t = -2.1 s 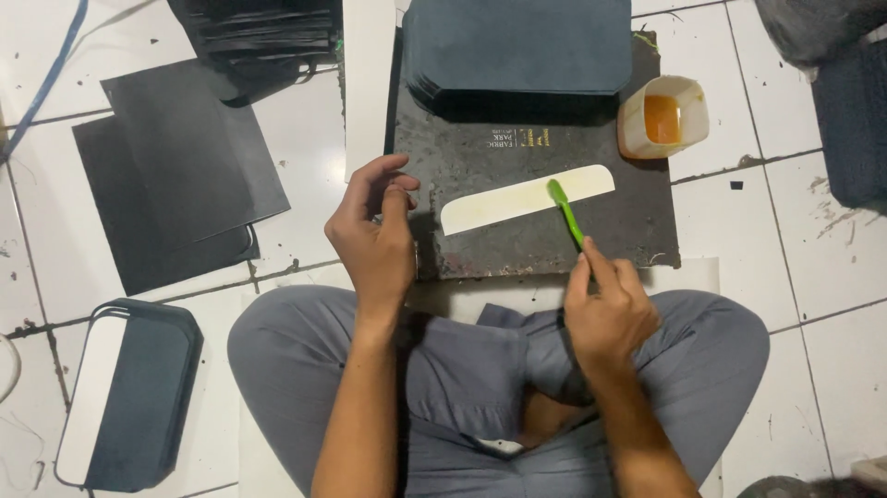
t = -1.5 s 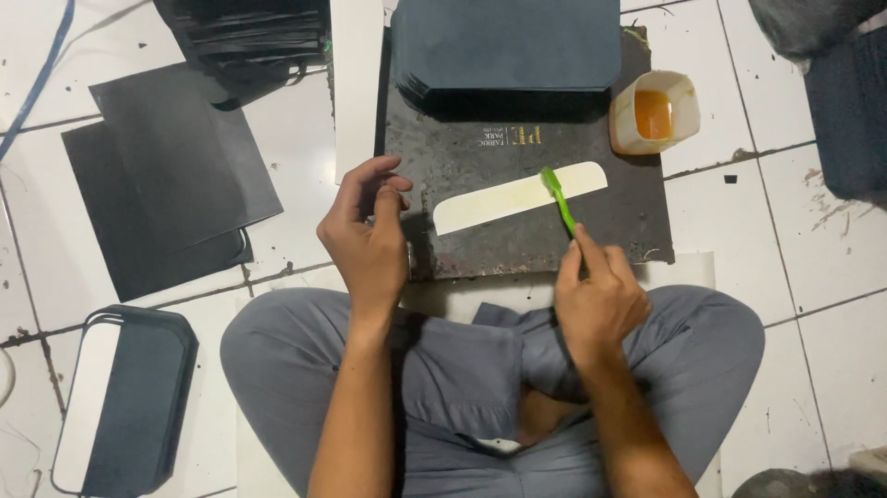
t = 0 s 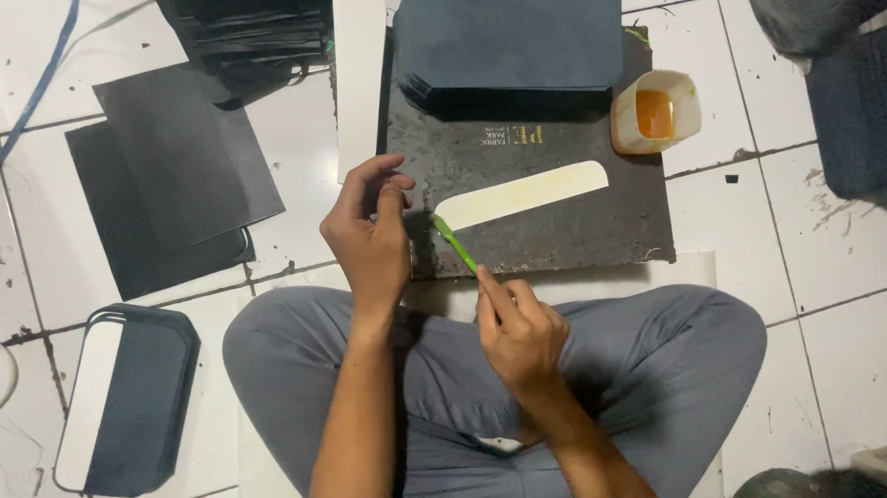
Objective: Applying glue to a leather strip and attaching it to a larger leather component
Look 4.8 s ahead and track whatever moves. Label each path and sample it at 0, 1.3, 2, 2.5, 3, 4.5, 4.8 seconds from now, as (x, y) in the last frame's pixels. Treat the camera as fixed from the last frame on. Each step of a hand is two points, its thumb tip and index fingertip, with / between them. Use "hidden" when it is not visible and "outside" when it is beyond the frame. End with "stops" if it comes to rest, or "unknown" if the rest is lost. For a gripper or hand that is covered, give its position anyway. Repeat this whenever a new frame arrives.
green toothbrush: (468, 260) (643, 220) (721, 165) (702, 171) (732, 177) stops
white rounded strip: (523, 194) (523, 194) (523, 194) (523, 194) (523, 194) (404, 41) (355, 19)
left hand: (391, 187)/(402, 161) (401, 189)/(414, 165) (436, 231)/(423, 196) (428, 222)/(423, 195) (403, 219)/(416, 209) (336, 150)/(318, 149) (312, 156)/(297, 158)
right hand: (488, 284)/(479, 269) (632, 245)/(632, 230) (686, 187)/(697, 172) (673, 196)/(700, 179) (602, 211)/(609, 180) (545, 148)/(545, 140) (518, 81)/(514, 61)

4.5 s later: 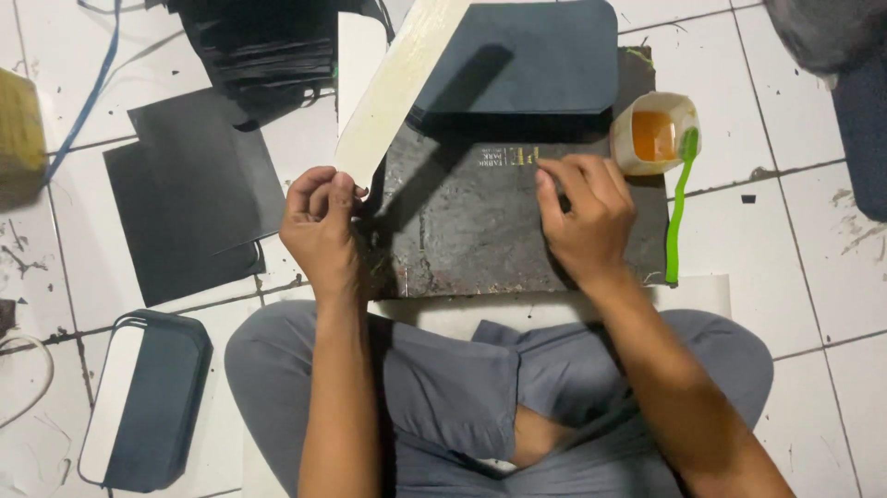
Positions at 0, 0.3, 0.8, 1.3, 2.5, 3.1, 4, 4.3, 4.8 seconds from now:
white rounded strip: (402, 77) (360, 57) (361, 68) (369, 74) (420, 85) (500, 135) (496, 132) (493, 129) (504, 125)
dark blue leather panel: (516, 58) (516, 58) (511, 64) (513, 68) (514, 219) (508, 210) (501, 206) (492, 211) (493, 212)
left hand: (344, 173)/(329, 172) (324, 178)/(312, 180) (330, 179)/(320, 181) (334, 189)/(327, 183) (357, 185)/(344, 183) (401, 202)/(388, 194) (395, 197)/(384, 189) (392, 195)/(380, 187) (407, 198)/(394, 190)
right hand: (540, 171)/(539, 163) (514, 110)/(510, 92) (518, 112)/(514, 105) (520, 127)/(508, 109) (516, 256)/(508, 250) (503, 251)/(494, 242) (498, 246)/(485, 239) (493, 253)/(483, 245) (479, 255)/(480, 243)

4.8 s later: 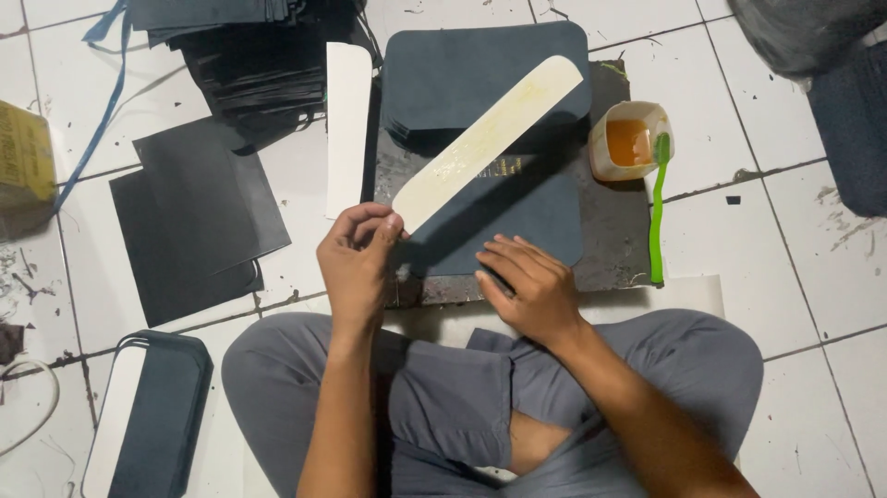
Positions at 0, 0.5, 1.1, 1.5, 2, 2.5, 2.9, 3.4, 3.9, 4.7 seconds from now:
white rounded strip: (486, 140) (554, 134) (501, 165) (548, 181) (504, 205) (494, 216) (489, 214) (492, 217) (479, 220) (470, 222)
left hand: (401, 216)/(388, 209) (487, 248)/(466, 241) (502, 264)/(478, 238) (380, 199)/(388, 198) (393, 216)/(396, 212) (396, 230)/(398, 235) (391, 229)/(393, 234) (393, 228)/(394, 235) (387, 231)/(389, 233) (381, 233)/(383, 236)
right hand: (477, 269)/(478, 257) (494, 256)/(502, 256) (547, 271)/(550, 266) (650, 226)/(659, 233) (600, 219)/(612, 218) (588, 227)/(590, 227) (584, 228)/(587, 226) (587, 232)/(587, 229) (593, 232)/(592, 229) (590, 229)/(592, 219)

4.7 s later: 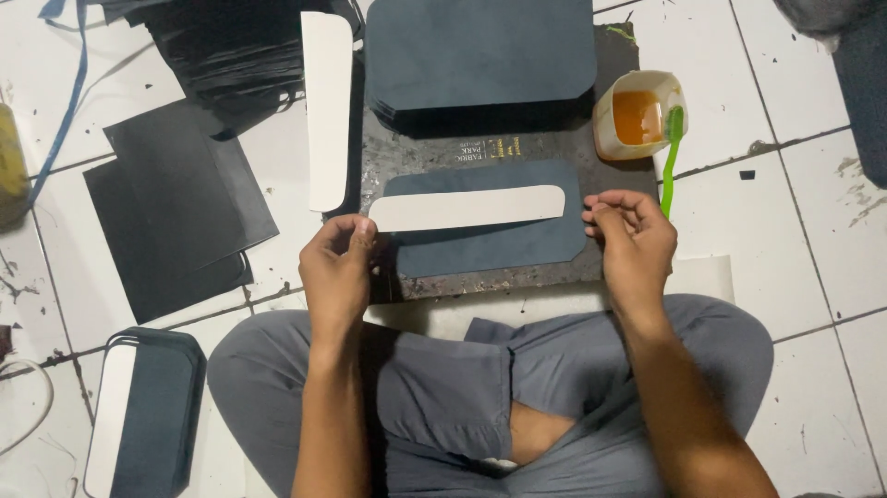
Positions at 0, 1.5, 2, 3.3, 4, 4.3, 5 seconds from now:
white rounded strip: (467, 208) (481, 196) stops
right hand: (600, 211)/(602, 200) (578, 200)/(576, 201) (579, 196)/(578, 202) (578, 202)/(581, 210) stops

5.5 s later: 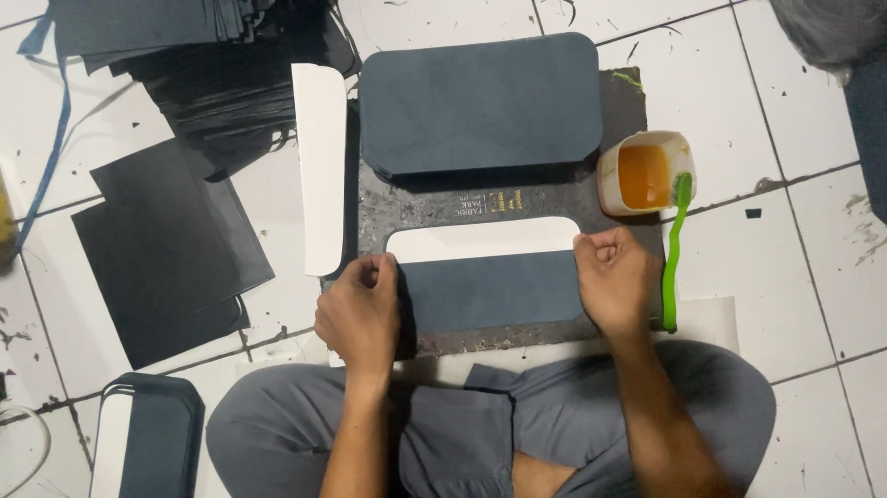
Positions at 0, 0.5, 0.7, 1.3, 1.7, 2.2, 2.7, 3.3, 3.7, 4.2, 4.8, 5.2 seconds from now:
white rounded strip: (482, 239) (483, 239) (485, 236) (487, 226) (490, 230) (494, 226) (494, 216) (487, 217) (481, 216) (491, 207) (486, 218) (506, 232)
dark blue leather panel: (485, 273) (485, 273) (485, 273) (485, 273) (493, 263) (495, 260) (497, 254) (492, 258) (485, 255) (495, 246) (491, 258) (512, 274)
left hand: (383, 259)/(382, 270) (385, 259)/(383, 271) (386, 257)/(381, 268) (386, 268)/(388, 249) (478, 276)/(460, 225) (487, 271)/(437, 219) (476, 272)/(412, 228) (488, 272)/(467, 218) (472, 269)/(438, 216) (467, 269)/(407, 227) (412, 261)/(402, 243) (421, 252)/(414, 229)
right hand: (583, 241)/(586, 250) (584, 242)/(592, 252) (594, 240)/(598, 251) (602, 233)/(600, 239) (478, 280)/(470, 235) (537, 255)/(542, 209) (557, 243)/(583, 202) (484, 263)/(488, 214) (503, 255)/(499, 212) (558, 237)/(573, 197) (588, 241)/(607, 202) (604, 242)/(614, 210)

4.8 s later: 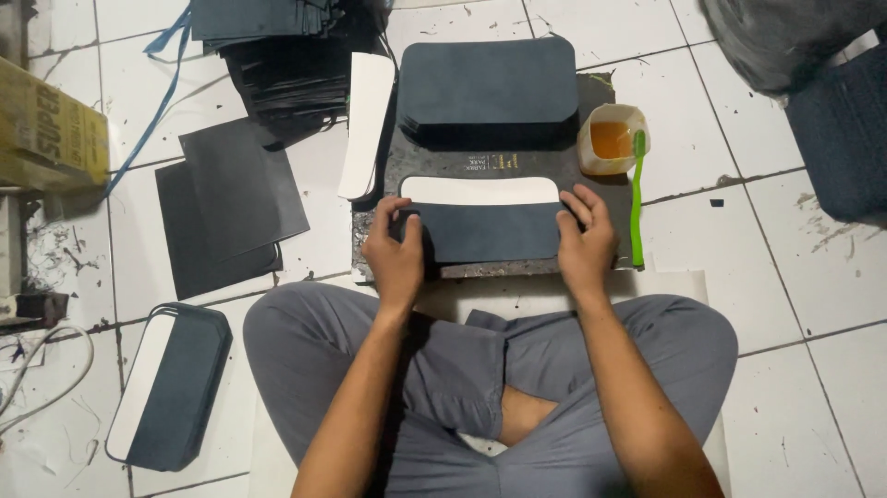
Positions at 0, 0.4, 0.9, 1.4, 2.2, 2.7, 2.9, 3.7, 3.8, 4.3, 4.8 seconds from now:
white rounded strip: (480, 191) (495, 202) (490, 193) (498, 184) stops
dark blue leather panel: (481, 220) (498, 233) (492, 220) (500, 212) stops
left hand: (418, 219)/(411, 200) (426, 211)/(421, 197) (401, 200)/(399, 181) (402, 201)/(409, 193) (404, 198)/(413, 191) (406, 200)/(412, 191) (402, 199)/(413, 190) (412, 200)/(415, 196) (421, 199)/(424, 197) (422, 200)/(426, 199) (449, 211)/(423, 188)
right hand: (562, 218)/(577, 188) (573, 214)/(581, 189) (573, 201)/(580, 186) (588, 198)/(591, 185) (589, 199)/(591, 188) (586, 199)/(588, 190) (585, 200)/(586, 187) (592, 196)/(592, 190) (584, 197)/(583, 188) (583, 199)/(581, 190) (550, 206)/(571, 181)

